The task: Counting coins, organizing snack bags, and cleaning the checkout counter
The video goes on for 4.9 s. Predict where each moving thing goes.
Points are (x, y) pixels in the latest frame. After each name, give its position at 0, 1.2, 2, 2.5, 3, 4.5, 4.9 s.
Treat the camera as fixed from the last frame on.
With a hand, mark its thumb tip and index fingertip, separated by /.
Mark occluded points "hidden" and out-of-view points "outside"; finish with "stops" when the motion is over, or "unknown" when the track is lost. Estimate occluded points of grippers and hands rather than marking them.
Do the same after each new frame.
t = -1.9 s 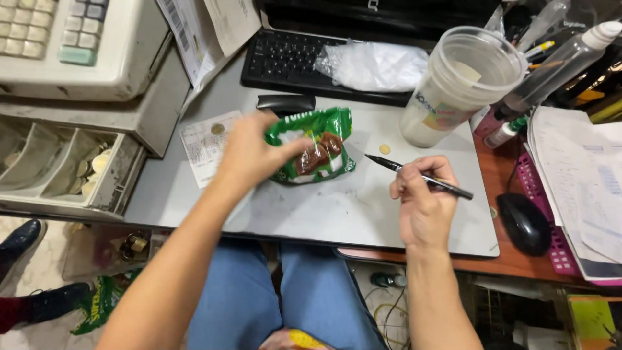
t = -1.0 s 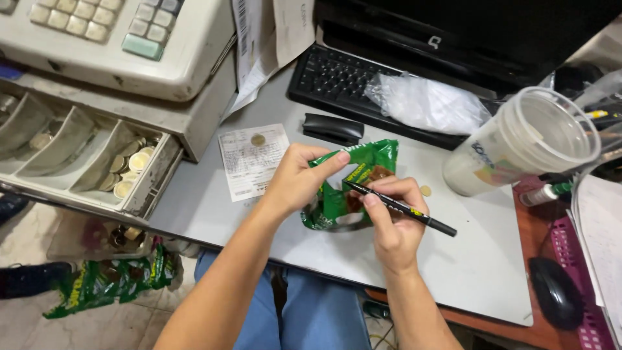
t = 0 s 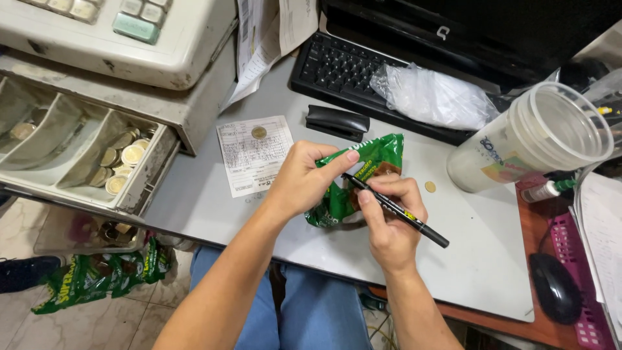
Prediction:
black marker pen: (396, 210) (405, 207) (414, 203) (413, 201) (417, 202) (482, 267) (438, 207)
green Supercoco snack bag: (354, 180) (358, 180) (357, 180) (356, 181) (357, 181) (365, 189) (365, 189)
left hand: (356, 153)/(333, 185) (357, 156)/(332, 185) (357, 157)/(341, 184) (353, 157)/(337, 183) (352, 156)/(340, 183) (445, 291)/(441, 284) (414, 253)/(407, 250)
right hand: (365, 190)/(374, 190) (376, 189)/(385, 190) (384, 185)/(390, 186) (384, 181)/(390, 184) (385, 180)/(391, 183) (565, 299)/(565, 273) (531, 331)/(529, 292)

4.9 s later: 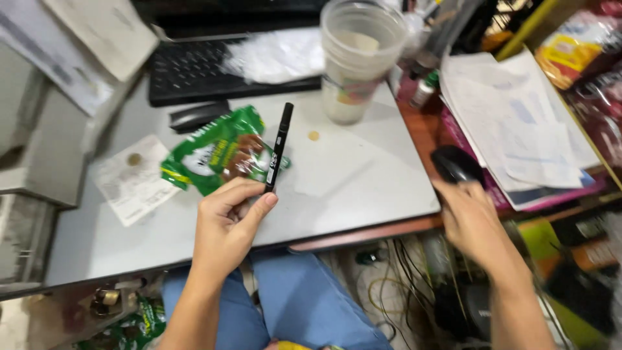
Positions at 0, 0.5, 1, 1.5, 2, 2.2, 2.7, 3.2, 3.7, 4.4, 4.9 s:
black marker pen: (278, 148) (249, 148) (178, 155) (148, 152) (134, 142) (133, 137) (181, 118) (144, 135) (297, 128) (308, 154) (292, 173)
left hand: (274, 196)/(271, 196) (249, 200)/(249, 198) (193, 207)/(196, 202) (164, 186)/(164, 182) (151, 172)/(149, 170) (154, 166)/(154, 162) (188, 168)/(192, 173) (134, 188)/(130, 183) (215, 140)/(221, 149) (183, 132)/(206, 151) (179, 113)/(196, 138)
right hand: (446, 214)/(432, 183) (450, 230)/(442, 226) (332, 150)/(318, 150) (358, 203)/(339, 187) unknown

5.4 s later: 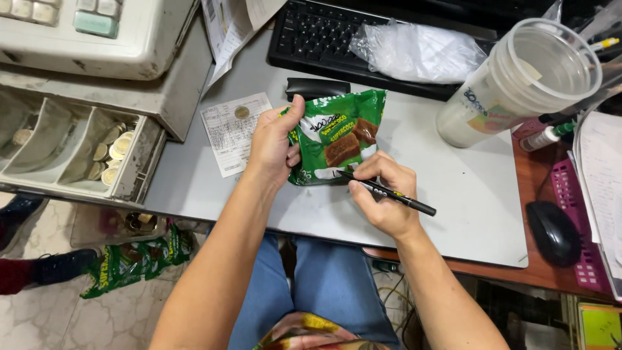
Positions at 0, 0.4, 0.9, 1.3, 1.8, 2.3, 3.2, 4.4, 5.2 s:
black marker pen: (386, 192) (385, 193) (388, 193) (389, 193) (390, 192) (395, 189) (380, 208) (391, 261) (427, 193)
green Supercoco snack bag: (335, 137) (336, 138) (334, 138) (336, 139) (335, 138) (335, 138) (336, 140) (338, 169) (338, 169)
left hand: (301, 95)/(307, 125) (301, 96)/(307, 124) (300, 96)/(308, 124) (300, 97)/(308, 125) (300, 97)/(309, 125) (299, 96)/(308, 124) (301, 99)/(309, 125) (231, 296)/(334, 143) (415, 217)/(414, 169)
right hand: (350, 182)/(355, 181) (350, 180)/(356, 180) (354, 179)/(359, 179) (357, 177)/(363, 180) (359, 177)/(365, 178) (365, 174)/(370, 175) (339, 191)/(345, 192) (337, 260)/(340, 246) (407, 203)/(411, 208)

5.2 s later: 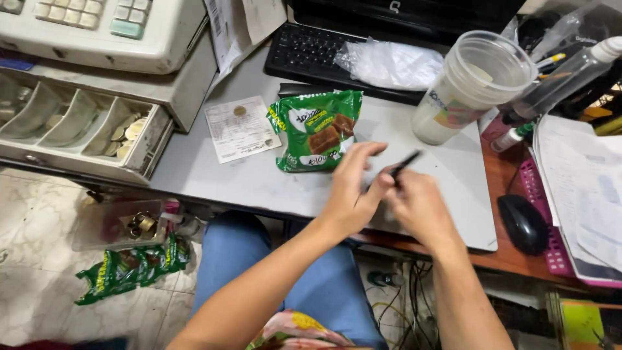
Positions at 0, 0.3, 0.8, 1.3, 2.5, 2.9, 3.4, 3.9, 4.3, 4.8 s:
black marker pen: (400, 167) (425, 151) (392, 150) stops
green Supercoco snack bag: (316, 130) (316, 130) (317, 134) (263, 240) (142, 303) (149, 329) (159, 320) (162, 321) (163, 323) (165, 326)
left hand: (385, 176)/(387, 142) (302, 101)/(289, 89) (313, 115)/(311, 115) (259, 268)/(247, 256) (156, 311)/(152, 320) (156, 324)/(149, 332) (159, 329)/(152, 332) (156, 328)/(152, 327) (156, 333)/(153, 326) (163, 328)/(157, 335)
right hand: (385, 180)/(391, 186) (389, 164)/(394, 168) (375, 140)/(398, 125) (307, 201)/(300, 207) (140, 319)/(135, 318) (170, 309)/(165, 306) (175, 312)/(170, 308) (180, 308)/(177, 303) stops

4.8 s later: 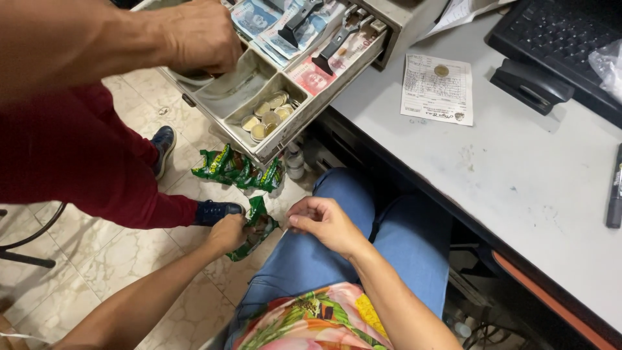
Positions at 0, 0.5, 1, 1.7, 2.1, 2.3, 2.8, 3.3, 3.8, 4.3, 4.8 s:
green Supercoco snack bag: (253, 229) (247, 230) (240, 226) (236, 186) (244, 167) hidden hidden hidden hidden (268, 168) (269, 161)
clear spray bottle with blue and white nozzle: (294, 161) (294, 161) (294, 161) (294, 161) (294, 161) (294, 161) (294, 161) (294, 161) (294, 161) (304, 166) (307, 172)
green Supercoco snack bag: (270, 176) (270, 176) (270, 176) (270, 176) (270, 176) (270, 176) (270, 176) (270, 176) (270, 176) (270, 176) (259, 184)
left hand: (250, 230)/(242, 232) (249, 227)/(239, 234) (247, 230)/(236, 232) (242, 204)/(243, 207) (243, 179)/(249, 180) (246, 145)/(235, 155) (254, 139)/(241, 135) (253, 179)/(253, 178) (252, 197)/(255, 197) (283, 182)/(285, 184) (269, 169)/(264, 165)
right hand: (289, 220)/(287, 214) (280, 184)/(292, 160) (283, 127)/(283, 113) (313, 154)/(311, 145) (245, 149)/(242, 148) (248, 158)/(246, 159) (245, 168)/(244, 170) (244, 174)/(244, 175) (258, 137)/(260, 129) (294, 151)/(299, 151) (292, 159)/(300, 159)

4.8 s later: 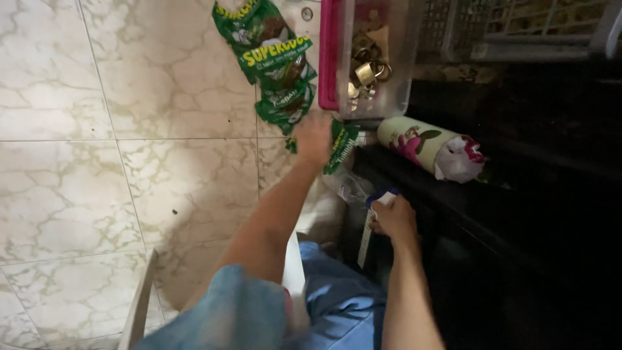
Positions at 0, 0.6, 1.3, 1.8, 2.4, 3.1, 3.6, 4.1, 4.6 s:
green Supercoco snack bag: (295, 142) (323, 119) (322, 139) stops
green Supercoco snack bag: (285, 104) (285, 104) (314, 107) (307, 115) stops
green Supercoco snack bag: (280, 62) (280, 62) (280, 62) (292, 66) (288, 68) (291, 67) (289, 68) (284, 76) (286, 75)
left hand: (325, 134)/(325, 119) (328, 137)/(320, 121) (323, 128)/(312, 136) (278, 66)/(277, 67) (281, 59)/(277, 46) (270, 69)/(270, 61) (267, 65)/(267, 52) (263, 65)/(259, 72) (267, 66)/(263, 62)

